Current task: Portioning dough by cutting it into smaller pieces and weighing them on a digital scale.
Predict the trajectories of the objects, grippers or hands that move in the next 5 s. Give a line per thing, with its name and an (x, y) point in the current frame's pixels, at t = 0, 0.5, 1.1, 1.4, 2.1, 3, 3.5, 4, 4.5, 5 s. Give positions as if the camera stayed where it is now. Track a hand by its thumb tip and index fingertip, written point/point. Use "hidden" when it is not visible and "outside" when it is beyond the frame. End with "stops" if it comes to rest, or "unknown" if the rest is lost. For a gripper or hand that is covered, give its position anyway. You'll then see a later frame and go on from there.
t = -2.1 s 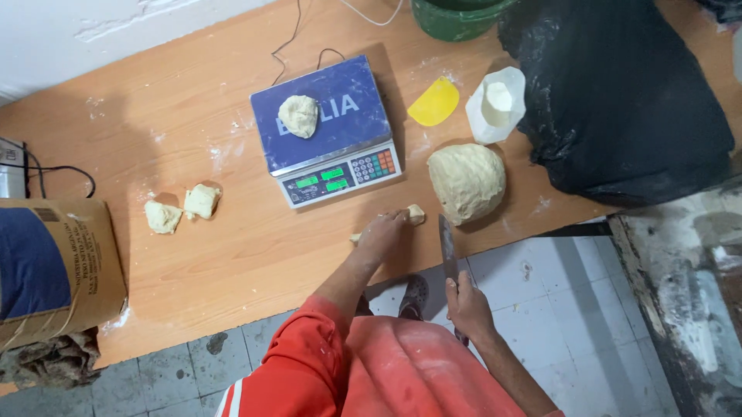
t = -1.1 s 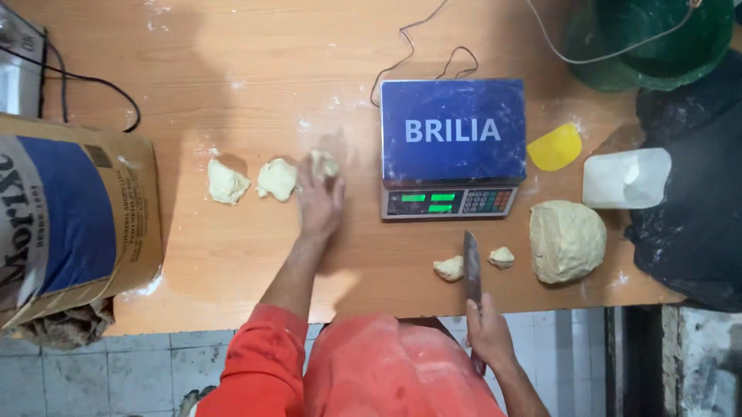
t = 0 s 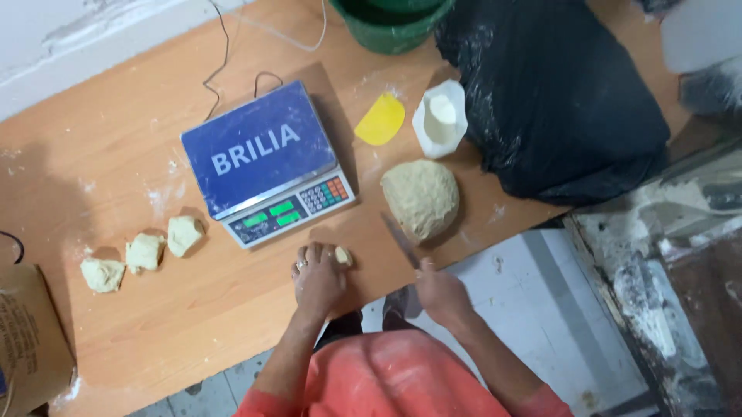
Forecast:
kitchen knife: (403, 246) (417, 208) (422, 232) (419, 214) (433, 242) (449, 261) (442, 268) (398, 285) (380, 297) (328, 268)
large dough ball: (420, 199) (420, 199) (402, 191) (402, 192) (406, 199) (419, 193) stops
flat dough slab: hidden hidden hidden hidden hidden (392, 232) (383, 259) (377, 257) stops
small dough scrap: (317, 256) (313, 258) (313, 258) (313, 258) (313, 258) (313, 258) (313, 258) (311, 259) (309, 260) (289, 270)
tiny dough scrap: (342, 256) hidden hidden hidden hidden hidden (331, 246) (337, 247) (328, 251) (307, 257)
left hand: (340, 271)/(332, 242) (396, 197)/(386, 172) (389, 211)/(381, 188) (388, 213)/(377, 190) (389, 194)/(375, 174) (385, 230)/(364, 215) (362, 269)/(347, 238) (322, 265)/(322, 246) (315, 267)/(304, 246) (291, 278)/(288, 264)
right hand: (420, 275)/(428, 265) (434, 231)/(435, 223) (443, 281)/(452, 276) (437, 246)/(440, 246) (451, 275)/(461, 276) (466, 290)/(477, 290) (456, 299)/(466, 294) (406, 315)/(416, 316) (384, 326)/(396, 327) (338, 291)/(349, 291)

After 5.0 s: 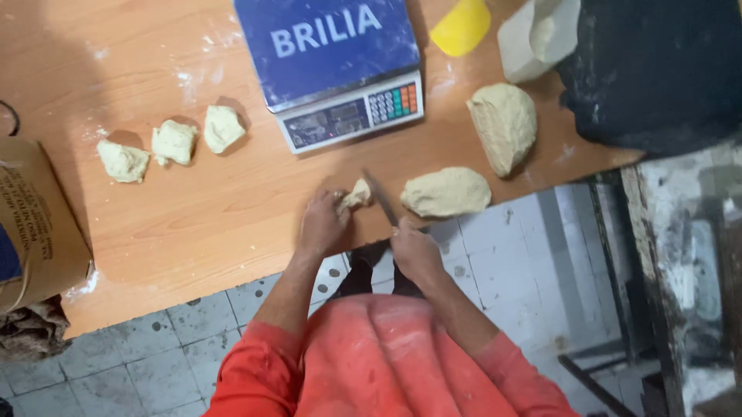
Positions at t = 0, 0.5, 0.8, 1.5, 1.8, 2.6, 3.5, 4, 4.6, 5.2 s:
kitchen knife: (384, 205) (465, 226) (435, 204) (414, 202) (458, 250) (473, 225) (343, 88) (342, 98) (429, 221) (411, 189)
triangular dough portion: hidden hidden hidden (405, 197) (350, 126) (340, 56) stops
flat dough slab: (446, 192) (446, 192) (450, 191) (463, 200) stops
small lump of dough trimmings: hidden hidden hidden hidden hidden hidden hidden (294, 159) (363, 194) (367, 186)
left hand: (347, 211)/(343, 197) (418, 212)/(415, 191) (419, 213)/(416, 185) (405, 206)/(402, 185) (333, 140)/(332, 93) (422, 206)/(416, 194) (319, 94)/(311, 72) (280, 163)/(289, 133) (372, 202)/(360, 185) (362, 180)/(354, 167)
right hand: (395, 230)/(404, 231) (458, 249)/(462, 257) (438, 235)/(448, 236) (427, 236)/(430, 238) (458, 282)/(466, 284) (476, 250)/(482, 255) (381, 122)/(382, 110) (362, 134)/(374, 130) (438, 250)/(445, 248) (427, 216)/(432, 208)

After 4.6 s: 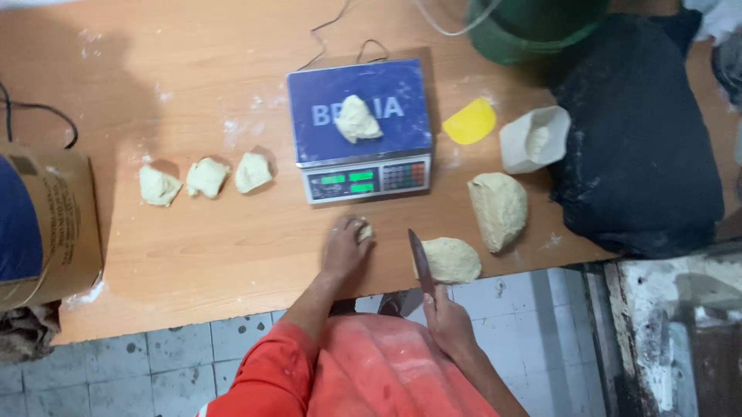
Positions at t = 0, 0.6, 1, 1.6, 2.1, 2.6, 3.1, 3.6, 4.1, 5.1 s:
kitchen knife: (422, 266) (409, 233) (385, 143) (359, 140) (437, 248) (434, 231) (411, 197) (369, 159) (405, 202) (398, 147)
triangular dough portion: (357, 119) (357, 119) (368, 108) (366, 118) stops
small lump of dough trimmings: (364, 232) (369, 224) (369, 224) (369, 224) (373, 215) (375, 232) stops
left hand: (372, 240)/(363, 223) (366, 218)/(361, 205) (355, 124)/(351, 119) (334, 141)/(330, 137) (379, 218)/(374, 218) (365, 250)/(359, 248) (352, 139)/(347, 138) (345, 146)/(343, 142) (366, 223)/(365, 222) (357, 149)/(342, 135)
right hand: (427, 296)/(434, 295) (421, 262)/(427, 255) (396, 178)/(406, 177) (374, 170)/(386, 172) (435, 275)/(439, 279) (438, 258)/(440, 260) (416, 232)/(422, 232) (391, 185)/(397, 180) (406, 233)/(415, 236) (406, 185)/(415, 188)

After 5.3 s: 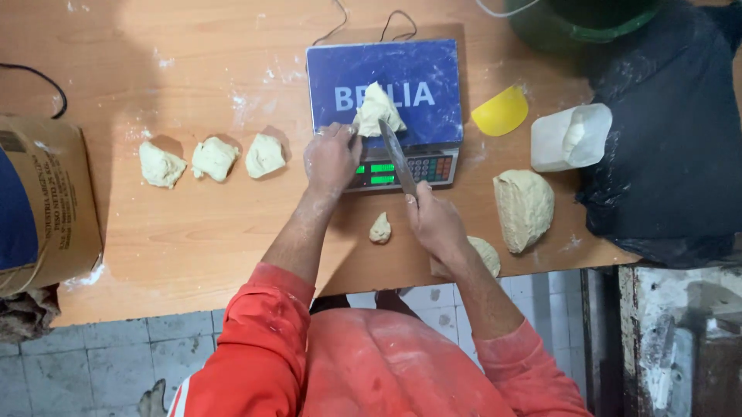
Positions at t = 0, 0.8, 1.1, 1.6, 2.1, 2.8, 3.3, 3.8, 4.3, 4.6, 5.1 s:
kitchen knife: (398, 160) (426, 202) (451, 249) (446, 188) (392, 219) (379, 227) (455, 249) (450, 243) (437, 245) (452, 331) (491, 308)
triangular dough portion: (377, 112) (374, 115) (374, 115) (374, 115) (297, 167) (168, 220) (168, 204) (170, 223) stops
oblong dough portion: hidden hidden hidden hidden hidden hidden hidden hidden hidden (451, 258) (424, 155)
left hand: (358, 138)/(355, 132) (377, 229)/(368, 224) (371, 217)/(355, 199) (285, 171)/(301, 161) (274, 164)/(290, 149) (200, 218)/(171, 204) (196, 209)/(157, 194) (431, 278)/(429, 238) (440, 263)/(430, 230) (440, 276)/(435, 243) (402, 153)/(395, 132)
right hand: (409, 197)/(419, 198) (432, 232)/(440, 230) (452, 277)/(456, 275) (445, 217)/(448, 219) (401, 250)/(402, 245) (382, 260)/(385, 258) (447, 276)/(450, 283) (450, 285)/(458, 281) (441, 288)/(447, 279) (457, 371)/(468, 364) (485, 341)/(493, 342)

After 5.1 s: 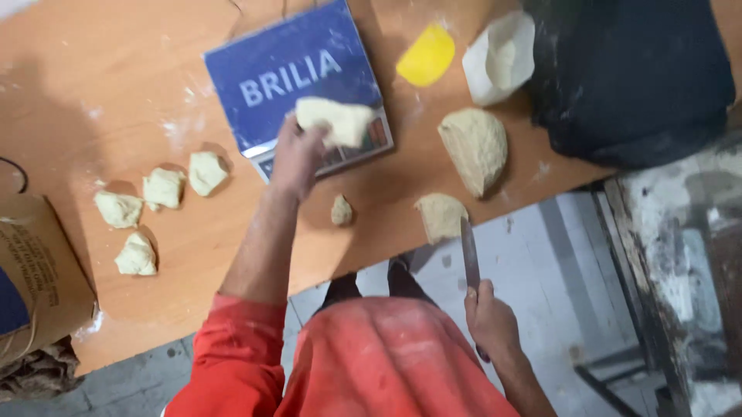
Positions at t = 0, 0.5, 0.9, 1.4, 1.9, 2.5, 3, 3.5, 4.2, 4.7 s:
kitchen knife: (470, 258) (465, 240) (423, 221) (369, 97) (341, 92) (402, 107) (388, 165) (402, 191) (366, 216) (369, 221)
oblong dough portion: (335, 120) (301, 81) (301, 81) (301, 81) (308, 60) (274, 62) (279, 70) stops
left hand: (325, 126)/(319, 109) (326, 237)/(323, 228) (317, 225)/(316, 215) (312, 115)/(305, 98) (326, 96)/(322, 77) (338, 82)/(337, 67) (327, 253)/(332, 236) (357, 214)/(360, 206) (352, 226)/(354, 219) (352, 224)/(349, 217)
right hand: (469, 292)/(480, 291) (466, 273)/(475, 275) (428, 254)/(440, 253) (382, 135)/(395, 135) (370, 123)/(372, 116) (399, 135)/(411, 141) (385, 196)/(395, 202) (397, 224)/(406, 233) (379, 244)/(390, 245) (374, 251)/(387, 245)

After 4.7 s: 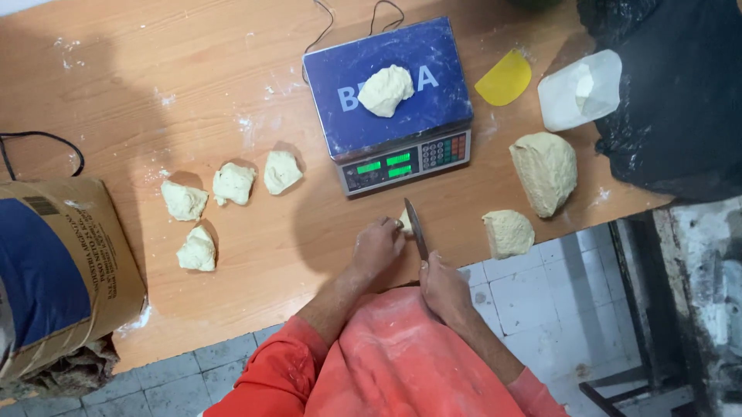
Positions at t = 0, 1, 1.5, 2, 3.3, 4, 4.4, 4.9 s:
kitchen knife: (417, 234) (428, 235) (442, 229) (426, 236) (387, 235) (441, 229) (442, 215) (421, 100)
left hand: (402, 236)/(399, 229) (369, 129)/(366, 127) (375, 233)/(374, 227) (393, 242)/(390, 232) (380, 258)/(374, 252) (360, 201)/(356, 200) (307, 214)/(325, 220) (330, 121)/(333, 103)
right hand: (424, 265)/(434, 259) (433, 261)/(442, 259) (442, 256)/(452, 254) (430, 265)/(440, 264) (407, 262)/(413, 262) (441, 259)/(450, 261) (440, 241)/(446, 247) (420, 137)/(426, 145)

